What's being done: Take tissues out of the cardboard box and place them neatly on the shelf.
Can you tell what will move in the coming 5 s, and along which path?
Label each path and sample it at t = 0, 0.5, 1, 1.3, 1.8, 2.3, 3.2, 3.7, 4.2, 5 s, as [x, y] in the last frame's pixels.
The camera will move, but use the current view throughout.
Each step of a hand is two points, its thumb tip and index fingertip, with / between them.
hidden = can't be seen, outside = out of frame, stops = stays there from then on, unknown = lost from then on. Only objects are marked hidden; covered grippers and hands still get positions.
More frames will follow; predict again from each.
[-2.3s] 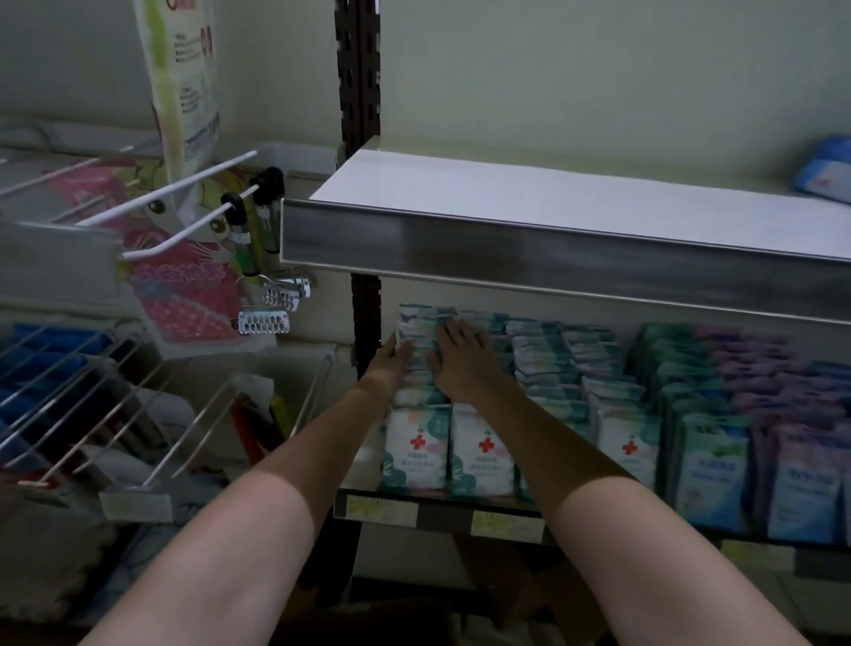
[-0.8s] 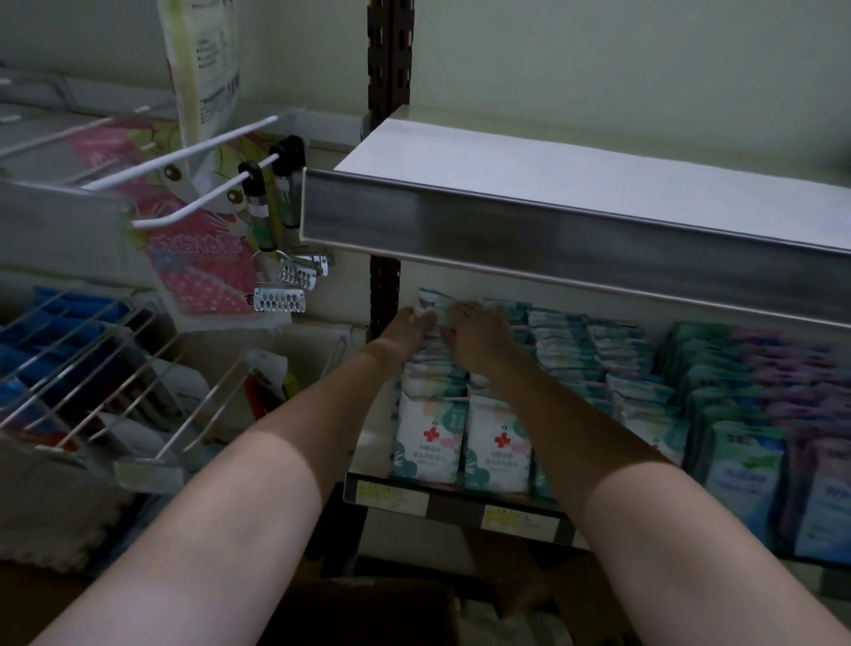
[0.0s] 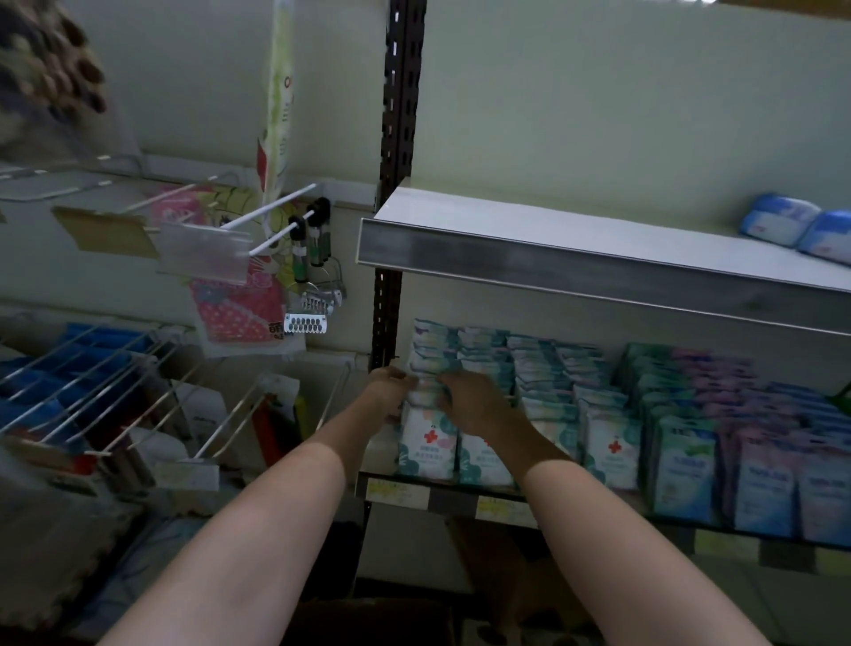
white and teal red-cross wipes pack: [428, 442] [428, 442] [428, 442] [428, 442] [422, 439] [419, 439] [417, 436] [417, 433] [421, 421] [424, 419]
white and teal red-cross wipes pack: [483, 459] [483, 459] [483, 459] [483, 459] [483, 459] [485, 442] [476, 438] [477, 438] [477, 431] [497, 432]
left hand: [418, 377]/[411, 377] [417, 371]/[408, 372] [409, 356]/[410, 351] [407, 356]/[402, 362] [409, 433]/[399, 395] [447, 396]/[437, 380] [470, 448]/[474, 382] [424, 468]/[440, 373] [428, 445]/[445, 370] [550, 483]/[556, 404]
right hand: [441, 393]/[443, 387] [446, 370]/[447, 376] [442, 366]/[440, 350] [442, 366]/[439, 355] [427, 435]/[428, 377] [495, 418]/[499, 393] [479, 457]/[493, 388] [466, 457]/[480, 371] [469, 446]/[478, 369] [597, 458]/[602, 403]

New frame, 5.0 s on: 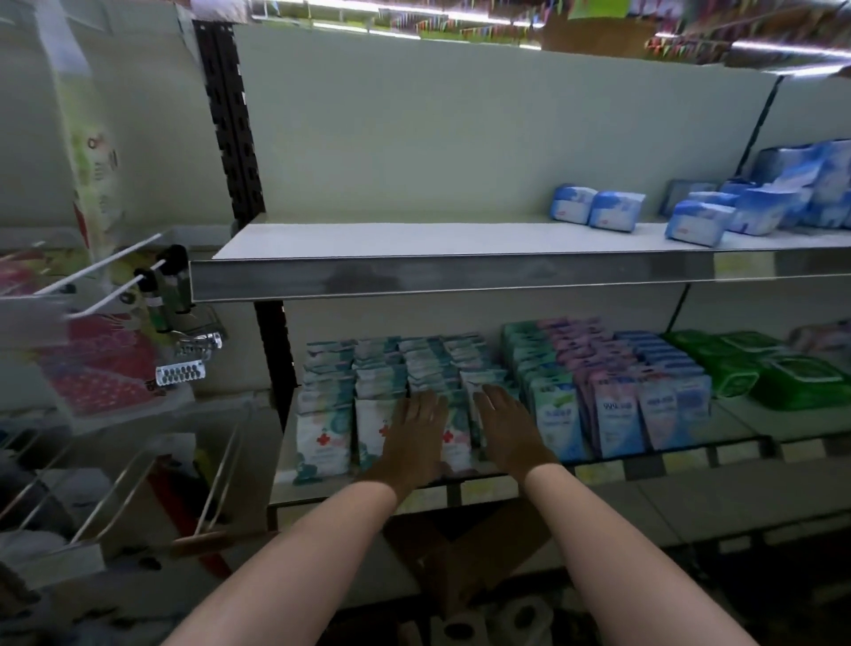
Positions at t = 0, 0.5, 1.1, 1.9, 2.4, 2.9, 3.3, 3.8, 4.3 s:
white and teal red-cross wipes pack: [447, 437] [447, 424] [448, 420] [449, 425] [444, 426] stops
white and teal red-cross wipes pack: [497, 424] [490, 415] [485, 411] [497, 411] stops
left hand: [450, 464]/[442, 393] [446, 442]/[444, 377] [460, 428]/[446, 369] [454, 412]/[448, 357] [449, 414]/[446, 361] [435, 370]/[428, 350] [432, 357]/[424, 355] [432, 362]/[419, 345] [443, 357]/[425, 339]
right hand: [484, 429]/[479, 382] [497, 432]/[484, 379] [494, 443]/[479, 395] [492, 404]/[469, 354] [485, 403]/[467, 360] [481, 370]/[472, 354] [453, 368]/[444, 340] [450, 368]/[450, 338] [449, 366]/[451, 338]

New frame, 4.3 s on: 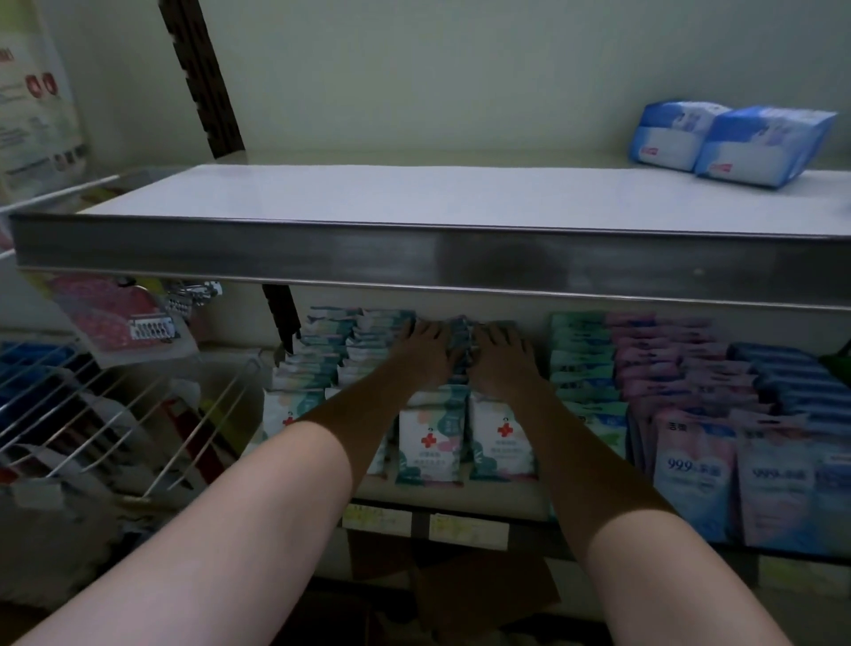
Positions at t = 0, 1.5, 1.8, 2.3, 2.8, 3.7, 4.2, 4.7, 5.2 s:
green and blue wipes pack: [593, 467] [593, 467] [593, 467] [593, 467] [606, 476] [624, 486] [639, 475] [670, 505] [695, 497]
pink and blue wipes pack: [694, 477] [694, 477] [694, 477] [691, 478] [688, 478] [676, 474] [667, 459] [677, 472] [669, 470]
left hand: [459, 347]/[447, 318] [443, 361]/[443, 330] [457, 380]/[462, 364] [575, 472]/[577, 387] [584, 492]/[605, 373] [594, 502]/[617, 394] [604, 489]/[629, 383] [612, 471]/[623, 354] [649, 437]/[626, 351]
right hand: [465, 359]/[479, 322] [481, 354]/[477, 334] [518, 386]/[514, 366] [618, 480]/[635, 398] [647, 507]/[653, 386] [675, 506]/[662, 397] [658, 484]/[661, 380] [667, 455]/[674, 350] [647, 443]/[647, 344]

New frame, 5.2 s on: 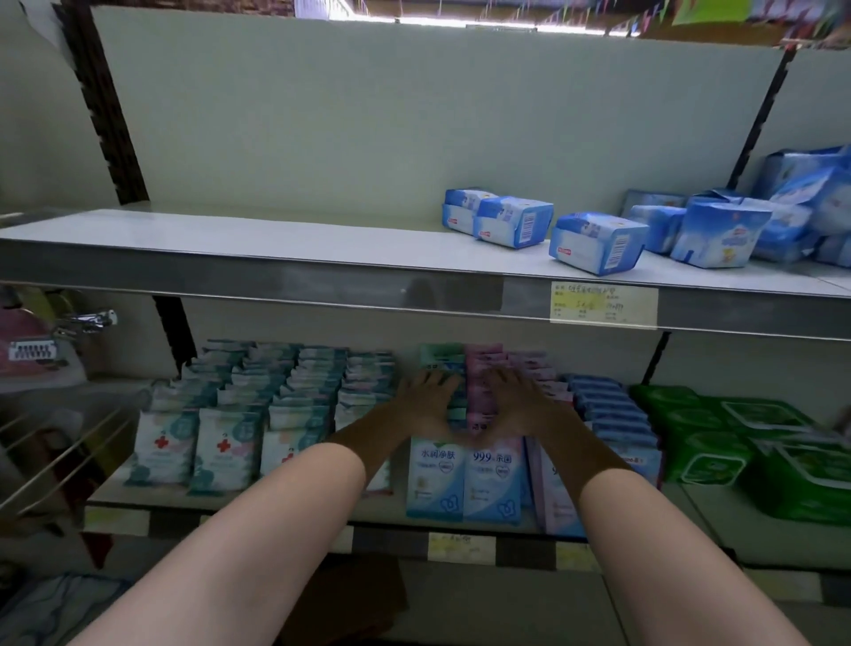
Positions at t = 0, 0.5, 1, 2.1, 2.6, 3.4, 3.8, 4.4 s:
pink and blue wipes pack: [493, 477] [493, 477] [493, 477] [489, 477] [495, 482] [495, 479] [497, 478] [500, 454]
pink and blue wipes pack: [558, 495] hidden hidden [565, 479] [566, 484] [555, 464] [554, 467] [553, 476]
left hand: [470, 442]/[462, 375] [442, 372]/[446, 367] [448, 382]/[429, 348] [490, 487]/[512, 389] [496, 497]/[517, 391] [496, 488]/[519, 390] [536, 444]/[531, 386] [535, 440]/[532, 385]
right hand: [470, 448]/[485, 370] [454, 389]/[472, 353] [462, 391]/[475, 357] [543, 431]/[541, 389] [556, 509]/[552, 408] [560, 460]/[552, 401] [549, 453]/[553, 401] [541, 433]/[539, 401]

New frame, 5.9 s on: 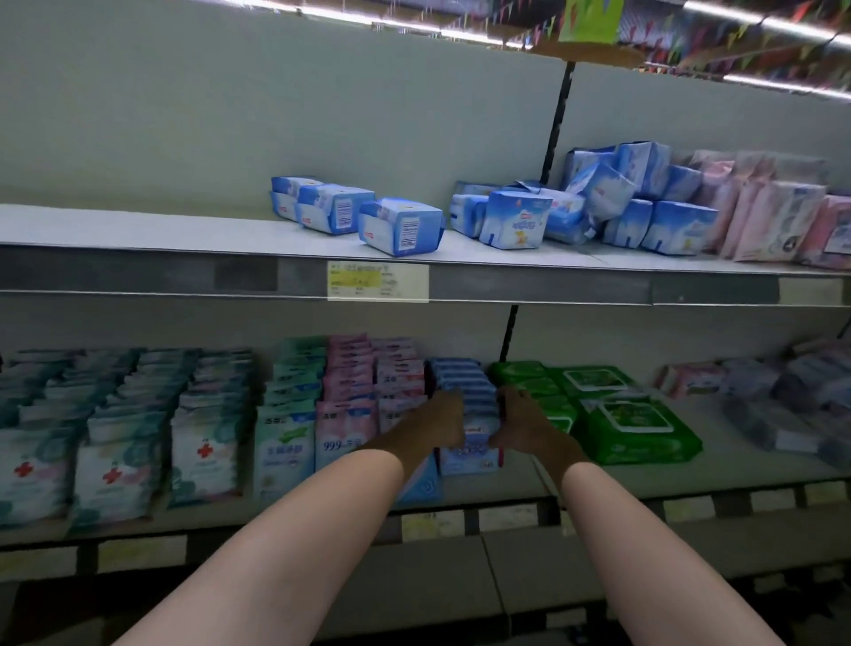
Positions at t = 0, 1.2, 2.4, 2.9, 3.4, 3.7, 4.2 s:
left hand: [462, 449]/[460, 402] [477, 440]/[460, 414] [468, 366]/[455, 385] unknown
right hand: [489, 455]/[497, 400] [493, 446]/[482, 408] [479, 366]/[475, 381] unknown

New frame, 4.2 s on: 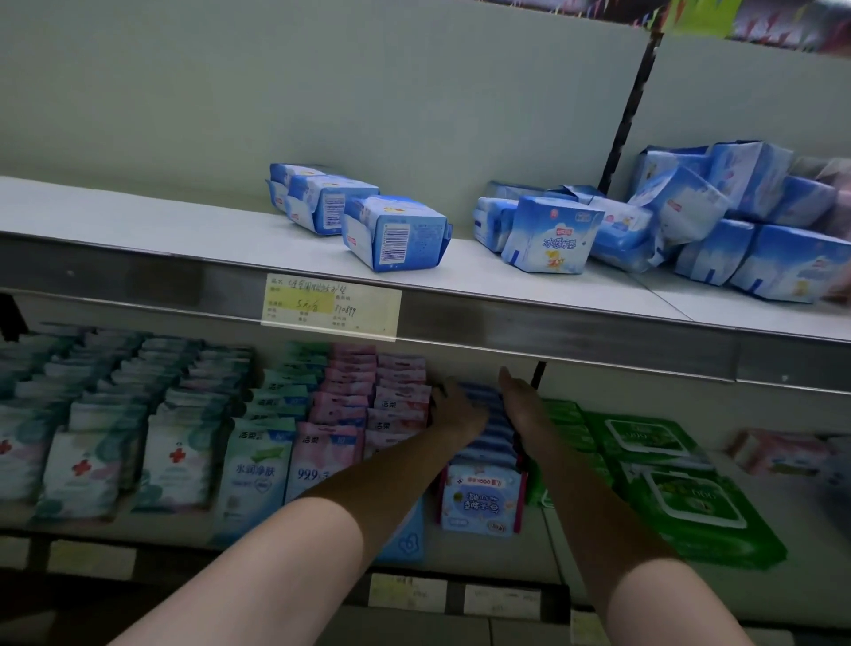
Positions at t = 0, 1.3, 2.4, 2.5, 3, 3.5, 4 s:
row of small blue tissue packs: [485, 450] [485, 452] [467, 426] stops
small green wipes pack: hidden hidden [558, 478] [554, 476] [554, 472] [551, 478] [575, 486]
left hand: [482, 408]/[443, 371] [500, 466]/[483, 424] [544, 491]/[543, 446] [542, 497]/[545, 435] [536, 464]/[537, 419] [532, 465]/[533, 440] [566, 499]/[550, 429]
right hand: [504, 367]/[501, 383] [513, 420]/[500, 412] [559, 448]/[557, 429] [564, 475]/[563, 433] [575, 485]/[572, 429] [570, 483]/[563, 433] [585, 499]/[582, 431]

